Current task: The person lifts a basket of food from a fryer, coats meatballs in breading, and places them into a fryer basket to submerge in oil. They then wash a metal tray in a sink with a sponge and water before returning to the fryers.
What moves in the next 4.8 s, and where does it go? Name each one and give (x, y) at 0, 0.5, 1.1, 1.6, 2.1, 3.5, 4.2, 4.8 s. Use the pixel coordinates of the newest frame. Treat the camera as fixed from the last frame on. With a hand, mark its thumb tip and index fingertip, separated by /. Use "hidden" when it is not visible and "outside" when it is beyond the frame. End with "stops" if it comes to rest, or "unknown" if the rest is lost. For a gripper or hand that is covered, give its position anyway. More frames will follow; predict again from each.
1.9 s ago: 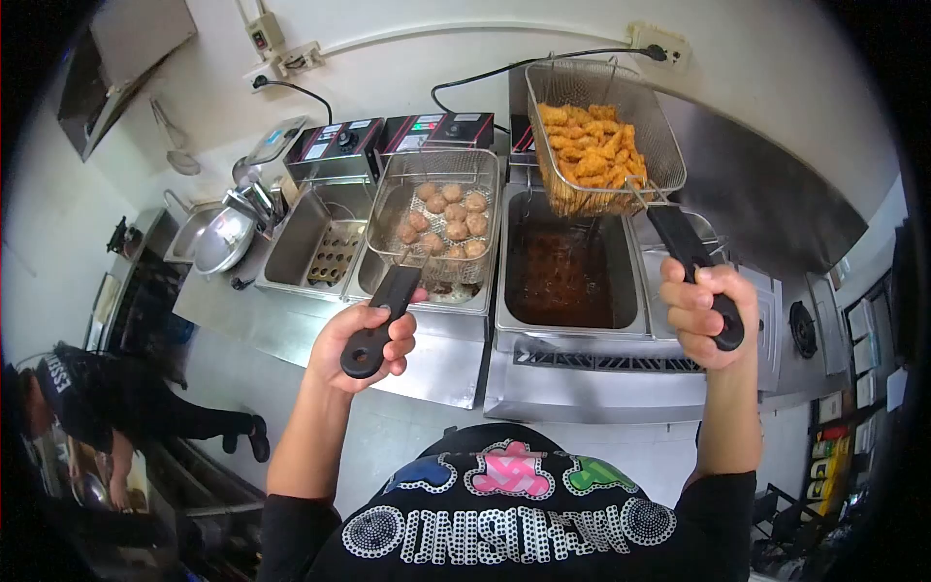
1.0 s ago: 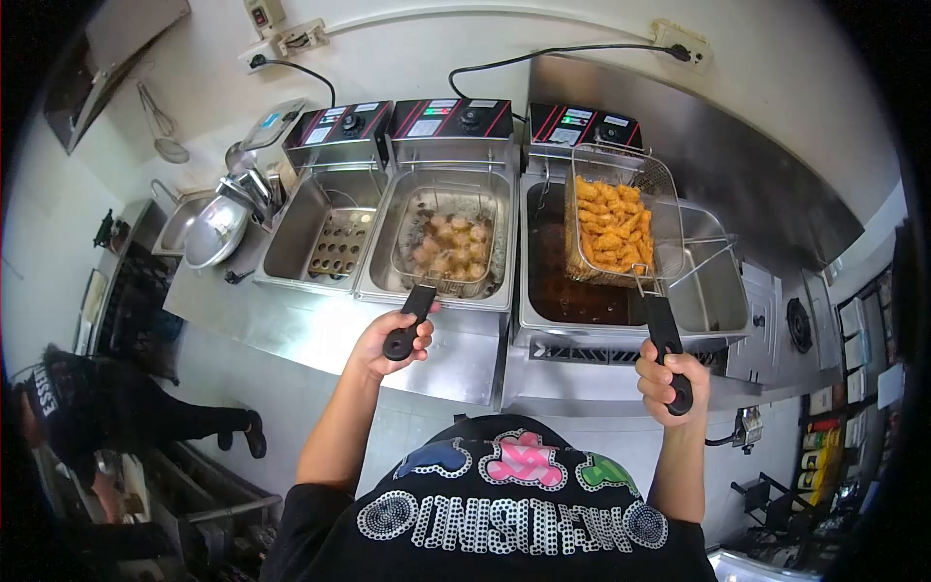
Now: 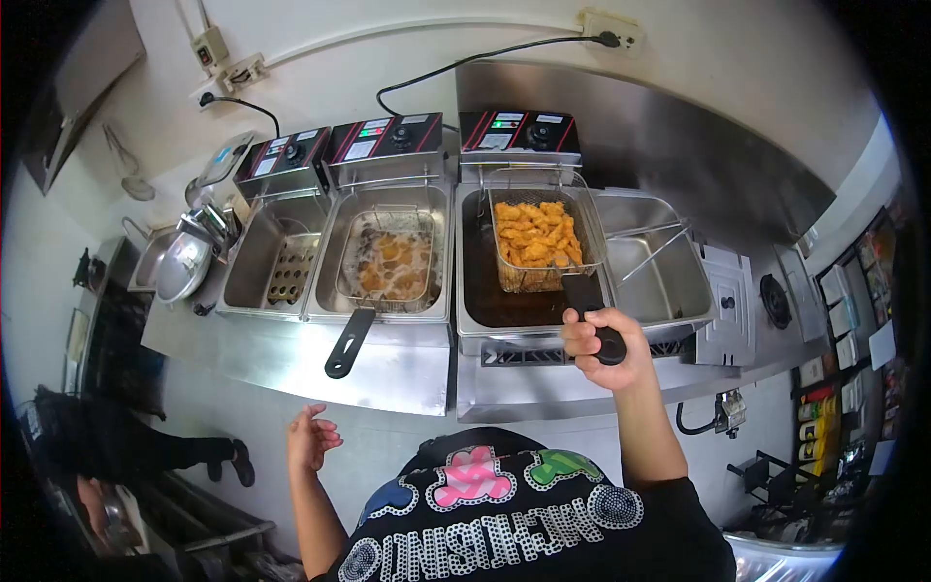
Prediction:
left hand: (303, 406)/(323, 409) (316, 415)/(332, 416) (330, 422)/(340, 426) (328, 501)/(322, 498) (381, 500)/(381, 501) (464, 495)/(462, 494) (671, 493)/(667, 490) (694, 521)/(689, 521)
right hand: (597, 314)/(580, 316) (574, 285)/(558, 289) (531, 360)/(502, 379) outside (836, 468)/(860, 428) (665, 562)/(674, 545) (717, 579)/(724, 573) outside

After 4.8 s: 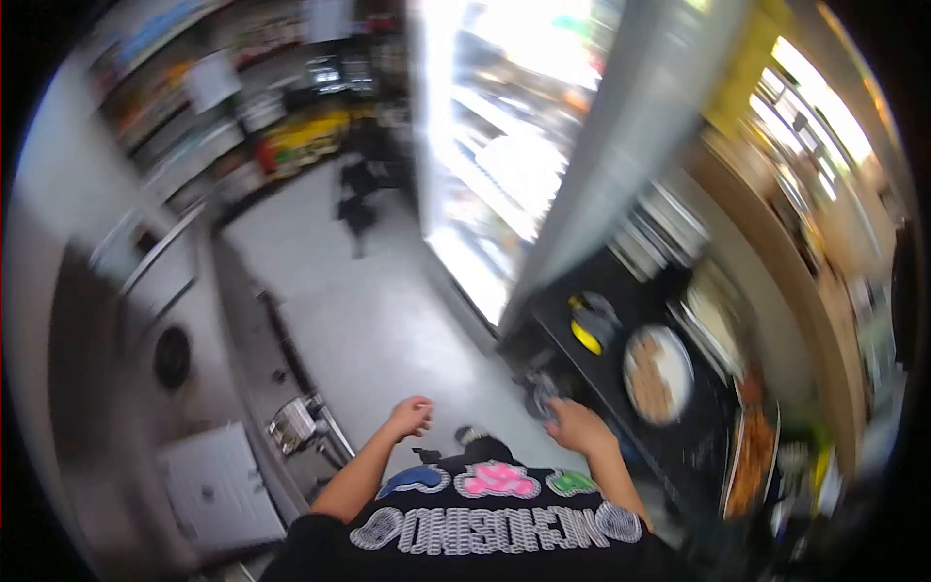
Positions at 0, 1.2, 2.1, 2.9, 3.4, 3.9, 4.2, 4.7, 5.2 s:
gray cloth: (596, 316) (596, 316) (717, 383) (720, 476) (705, 417) (715, 451) (694, 419) (614, 312) (594, 308)
left hand: (431, 407)/(433, 406) (553, 365)/(557, 340) (715, 384)/(725, 364) (693, 436)/(711, 433) (689, 445)/(700, 444) (713, 439)/(737, 418) (711, 406)/(719, 409) (648, 302)/(645, 295) (655, 372)/(679, 360)
right hand: (548, 428)/(553, 406) (669, 488)/(677, 478) (715, 435)/(706, 413) (732, 480)/(722, 473) (723, 437)/(717, 435) (736, 445)/(718, 434) (663, 426)/(681, 426) (659, 442)/(669, 431) (569, 523)/(575, 524)

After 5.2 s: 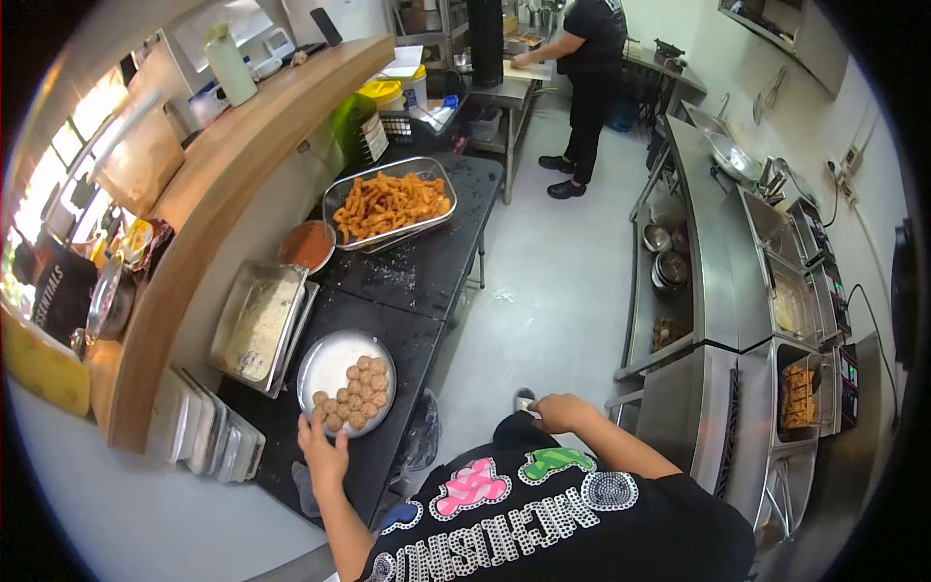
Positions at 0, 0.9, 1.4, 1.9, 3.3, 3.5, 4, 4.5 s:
left hand: (345, 435)/(319, 411) (473, 429)/(460, 430) (506, 333)/(500, 329) (511, 285)/(507, 286) (500, 393)/(495, 401) (480, 345)/(472, 345) (413, 296)/(413, 295) (488, 220)/(489, 219)
right hand: (538, 426)/(534, 410) (636, 336)/(633, 326) (645, 340)/(644, 334) (637, 307)/(636, 305) (628, 285)/(621, 278) (628, 295)/(622, 288) (578, 298)/(573, 290) (615, 282)/(611, 275)

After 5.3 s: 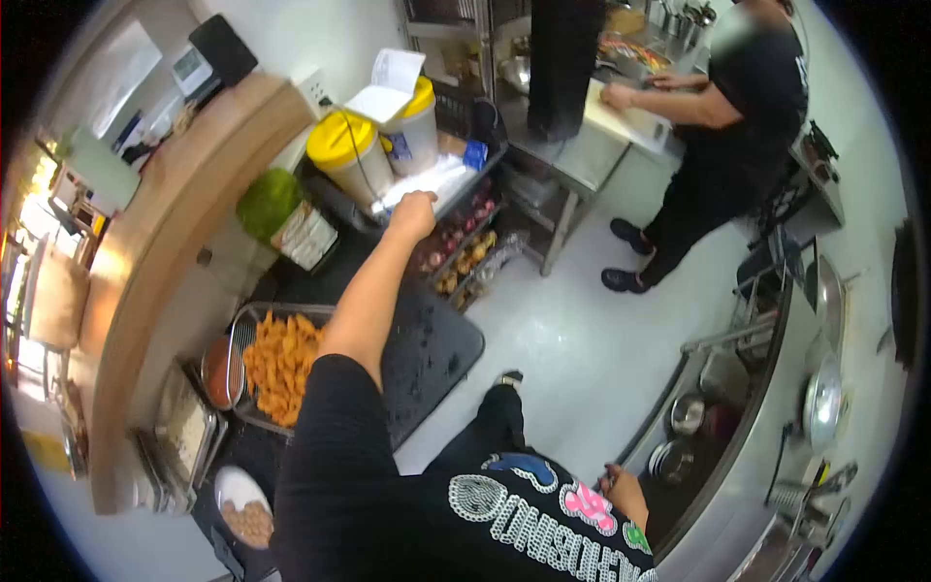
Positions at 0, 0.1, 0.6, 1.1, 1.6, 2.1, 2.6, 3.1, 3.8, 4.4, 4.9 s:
white bundle of plastic bags: (422, 189) (422, 189) (422, 189) (422, 189) (423, 188) (426, 169) (441, 171) (451, 162) (468, 152) (480, 149) (487, 145)
left hand: (424, 209)/(433, 201) (419, 187)/(422, 185) (428, 180)/(429, 173) (435, 179)/(436, 170) (408, 173)/(408, 178) (416, 163)/(416, 161) (439, 166)/(437, 167) (452, 147)/(441, 148) (450, 136)/(454, 140) (452, 138)/(443, 140) (482, 155)/(464, 149)
right hand: (602, 481)/(608, 466) (606, 456)/(612, 443) (624, 346)/(625, 335) (633, 271)/(629, 262) (645, 255)/(641, 248) (590, 212)/(583, 208) (440, 158)/(435, 164) (464, 150)/(451, 152) (479, 130)/(475, 131) (482, 123)/(473, 122) (489, 120)/(484, 118)

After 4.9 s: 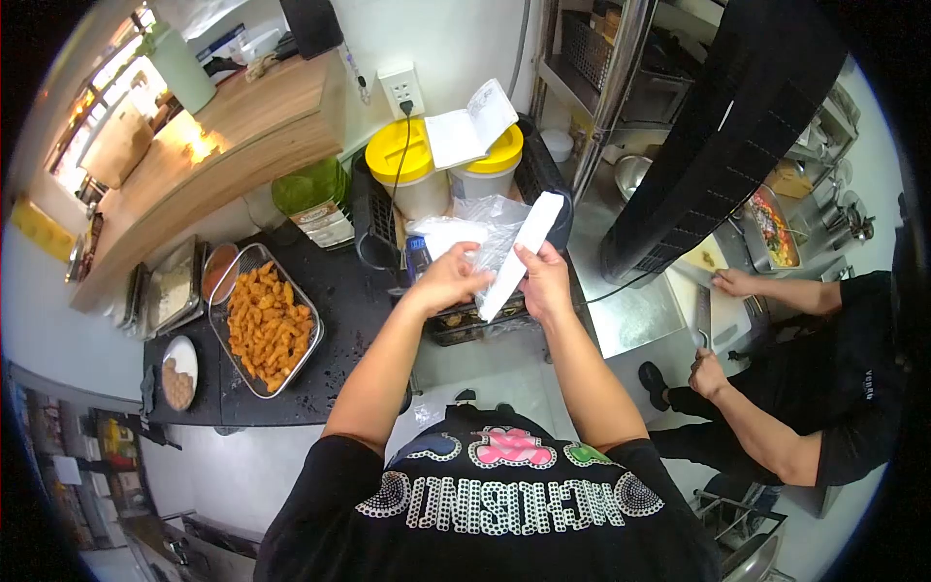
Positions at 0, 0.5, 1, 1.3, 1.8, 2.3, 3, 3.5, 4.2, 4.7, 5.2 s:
white bundle of plastic bags: (521, 256) (519, 268) (496, 258) (493, 268) (501, 257) (518, 256) (502, 259) (506, 238) (477, 245) stops
single clear plastic bag: (492, 244) (490, 265) (463, 249) (482, 257) (445, 232) (426, 244) (399, 265) (326, 285) (324, 421) (225, 513) (179, 474)
left hand: (485, 279)/(480, 255) (488, 255)/(490, 259) (441, 219)/(446, 222) (501, 228)/(507, 232) (401, 191)/(407, 194) (341, 209)/(348, 213) (309, 257)/(314, 267) (273, 298)/(275, 306) (297, 441)/(298, 439) (212, 528)/(207, 525) (183, 498)/(174, 480)
right hand: (520, 246)/(519, 237) (525, 253)/(520, 243) (529, 250)/(515, 238) (501, 242)/(479, 235) (522, 239)/(512, 233) (513, 237)/(510, 228) (499, 238)/(501, 230) (511, 217)/(511, 227) (340, 390)/(343, 395) (229, 503)/(225, 507) (188, 463)/(169, 454)

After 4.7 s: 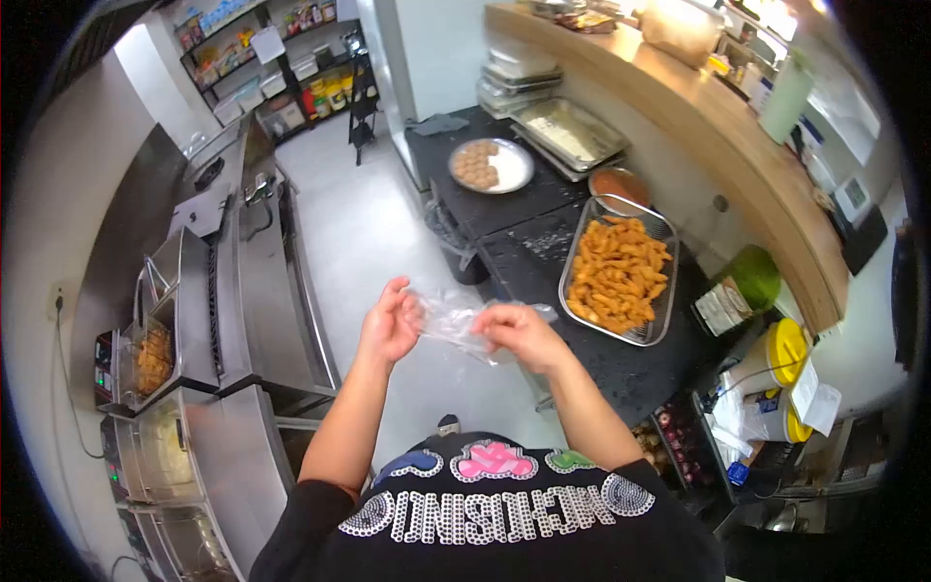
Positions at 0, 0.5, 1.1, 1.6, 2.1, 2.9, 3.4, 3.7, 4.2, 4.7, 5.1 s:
single clear plastic bag: (454, 319) (429, 214) (391, 171) (387, 153) (424, 166) (429, 151) (418, 119) (442, 93) (517, 115) (527, 147) (534, 112)
rectangular metal tray of breading: (569, 135) (569, 135) (567, 133) (569, 139) (558, 123) (514, 236) (519, 210) stops
round metal plate of meatballs: (490, 166) (490, 166) (490, 166) (490, 166) (489, 161) (477, 131) stops
left hand: (403, 293)/(402, 283) (392, 221)/(411, 205) (369, 164)/(366, 157) (375, 138)/(369, 141) (457, 150)/(454, 157) (450, 129)/(447, 132) (420, 101)/(424, 104) (460, 90)/(474, 93) (533, 123)/(557, 127) (517, 140)/(551, 138) (536, 104)/(563, 91)
right hand: (486, 329)/(477, 325) (458, 228)/(451, 195) (595, 152)/(604, 160) (589, 160)/(589, 166) (565, 146)/(566, 150) (470, 259)/(471, 266) (500, 198)/(531, 196) (495, 195)/(523, 195) (521, 214)/(527, 213) (549, 150)/(547, 150) (533, 113)/(542, 120)

